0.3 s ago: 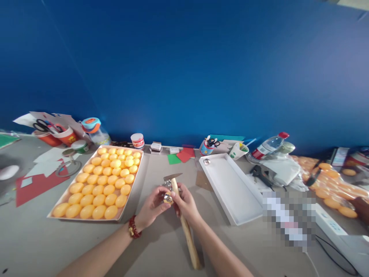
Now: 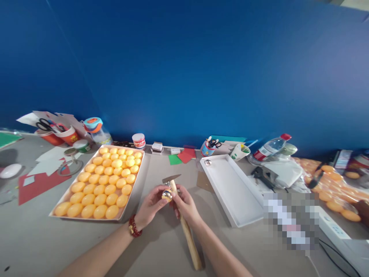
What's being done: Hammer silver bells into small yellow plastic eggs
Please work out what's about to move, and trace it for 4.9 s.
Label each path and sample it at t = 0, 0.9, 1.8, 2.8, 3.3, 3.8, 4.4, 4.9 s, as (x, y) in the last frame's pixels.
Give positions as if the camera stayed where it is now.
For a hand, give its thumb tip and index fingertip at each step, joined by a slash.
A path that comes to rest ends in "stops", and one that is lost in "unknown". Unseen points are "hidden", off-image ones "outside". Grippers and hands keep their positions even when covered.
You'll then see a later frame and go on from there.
right hand: (173, 190)/(171, 190) (177, 187)/(175, 188) (171, 196)/(173, 189) (173, 196)/(171, 190) (172, 199)/(171, 191) stops

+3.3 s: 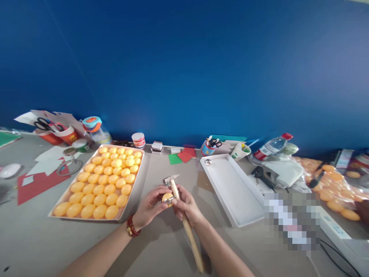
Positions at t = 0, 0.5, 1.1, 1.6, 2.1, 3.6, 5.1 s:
wooden-handled hammer: (185, 220) (186, 221) (185, 221) (184, 220) (184, 219) (184, 196) (182, 196)
yellow plastic egg with silver bells: (168, 199) (168, 200) (168, 200) (168, 197) (168, 197) (159, 187) (159, 187)
left hand: (166, 204)/(170, 192) (164, 202)/(170, 192) (165, 203)/(169, 193) (168, 205)/(171, 192) (168, 203)/(171, 192) (156, 185)/(159, 179) (157, 186)/(161, 179)
right hand: (172, 199)/(172, 191) (172, 199)/(172, 191) (171, 199)/(171, 190) (170, 198)/(172, 189) (168, 200)/(173, 188) (179, 196)/(177, 187) (178, 197)/(176, 190)

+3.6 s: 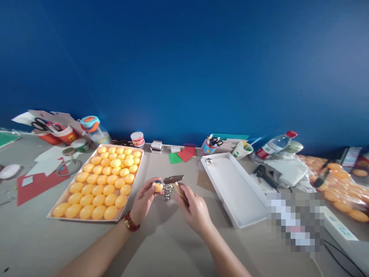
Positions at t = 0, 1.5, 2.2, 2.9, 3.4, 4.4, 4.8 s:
wooden-handled hammer: (183, 197) (181, 197) (183, 224) stops
yellow plastic egg with silver bells: (158, 187) (158, 188) (167, 194) stops
left hand: (155, 186)/(158, 179) (156, 186)/(160, 179) (164, 200)/(165, 190) (166, 205)/(168, 191) (166, 204)/(170, 192) (165, 201)/(169, 191) (165, 201)/(169, 191)
right hand: (179, 196)/(176, 187) (177, 197)/(175, 190) (168, 197)/(171, 190) (167, 200)/(171, 189) (170, 197)/(171, 187) (170, 199)/(170, 187) (166, 200)/(170, 186)

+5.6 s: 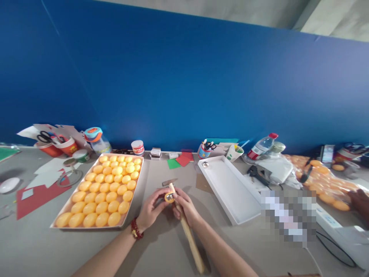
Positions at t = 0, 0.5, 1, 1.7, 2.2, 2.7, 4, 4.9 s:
wooden-handled hammer: (184, 222) (185, 220) (184, 223) (183, 218) (182, 213) (183, 215) (185, 221) (185, 221)

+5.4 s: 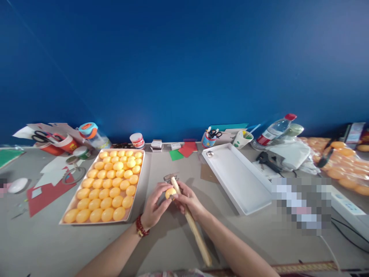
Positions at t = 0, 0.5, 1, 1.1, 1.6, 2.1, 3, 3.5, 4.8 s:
wooden-handled hammer: (189, 216) (189, 217) (192, 211) (193, 210) (179, 195) (178, 195) (179, 193) (180, 192) (185, 193)
yellow plastic egg with silver bells: (171, 194) (171, 192) (161, 186) (160, 186) (159, 188) (160, 188) (159, 187) (159, 185) (160, 185)
left hand: (169, 198)/(173, 189) (171, 200)/(170, 185) (165, 190)/(165, 181) (163, 189)/(164, 181) (164, 189)/(164, 182) (163, 189)/(163, 181) (163, 188)/(163, 181) (161, 187)/(163, 180) (159, 187)/(163, 180)
right hand: (174, 193)/(171, 185) (175, 191)/(173, 186) (180, 185)/(177, 181) (180, 188)/(177, 180) (179, 197)/(172, 184) (179, 198)/(171, 186) (179, 196)/(172, 183) (181, 194)/(175, 182) (181, 193)/(176, 181)

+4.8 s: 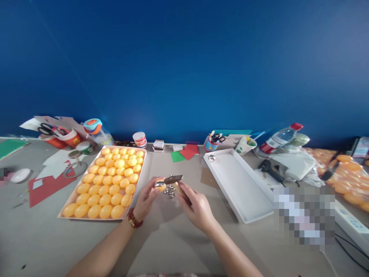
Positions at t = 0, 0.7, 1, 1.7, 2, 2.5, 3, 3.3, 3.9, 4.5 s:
wooden-handled hammer: (184, 196) (190, 223) stops
yellow plastic egg with silver bells: (160, 185) (170, 194) (169, 195) (169, 195) (168, 196) (169, 197) (170, 195) (168, 196) (170, 197) (168, 194)
left hand: (159, 187)/(163, 181) (169, 201)/(170, 188) (167, 203)/(172, 190) (168, 200)/(174, 188) (171, 204)/(171, 190) (170, 204)/(173, 190) (169, 200)/(172, 190) (171, 205)/(168, 184) (169, 204)/(173, 190) (169, 201)/(171, 188)
right hand: (181, 196)/(177, 183) (173, 195)/(174, 187) (173, 196)/(171, 187) (171, 195)/(172, 187) (171, 197)/(171, 188) (172, 198)/(171, 185) (173, 197)/(172, 185) (171, 200)/(172, 184) (173, 198)/(173, 184) (175, 195)/(173, 185)

